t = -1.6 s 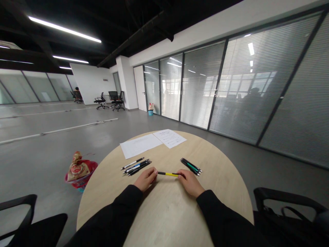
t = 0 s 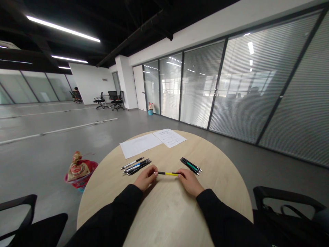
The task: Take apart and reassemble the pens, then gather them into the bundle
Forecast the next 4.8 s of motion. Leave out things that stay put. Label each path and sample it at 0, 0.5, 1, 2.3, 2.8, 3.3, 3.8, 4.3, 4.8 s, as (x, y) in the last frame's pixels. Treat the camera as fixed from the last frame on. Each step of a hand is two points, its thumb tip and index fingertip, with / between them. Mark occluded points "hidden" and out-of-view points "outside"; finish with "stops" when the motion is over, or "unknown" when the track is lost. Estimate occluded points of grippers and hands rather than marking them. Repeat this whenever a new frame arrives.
left hand: (160, 173)/(157, 174) (159, 171)/(156, 176) (159, 171)/(155, 177) (158, 170)/(155, 174) (156, 169)/(152, 178) (160, 179)/(155, 185) (163, 185)/(158, 185) (156, 171)/(156, 168) (157, 171)/(158, 174)

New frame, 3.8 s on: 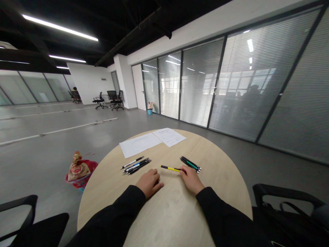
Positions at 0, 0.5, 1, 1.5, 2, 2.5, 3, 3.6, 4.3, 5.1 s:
yellow and black pen: (172, 169) (171, 170) (171, 171) (179, 164) (174, 170) (172, 171) stops
thin ink refill: hidden hidden hidden (160, 164) (162, 167) (162, 169) (166, 172) (168, 174) (169, 179) (171, 180)
left hand: (163, 183)/(158, 184) (156, 171)/(157, 167) (157, 170)/(158, 173) (151, 166)/(152, 168) (155, 168)/(155, 171) (156, 170)/(156, 173) (158, 172)/(158, 175) (156, 170)/(157, 173) (153, 176)/(152, 179) (151, 172)/(152, 177)
right hand: (181, 171)/(177, 172) (180, 171)/(177, 172) (181, 172)/(176, 172) (189, 166)/(185, 164) (183, 173)/(178, 171) (185, 176)/(178, 175) (180, 173)/(177, 171) (179, 177)/(178, 179) (179, 182)/(179, 184) (183, 172)/(182, 177)

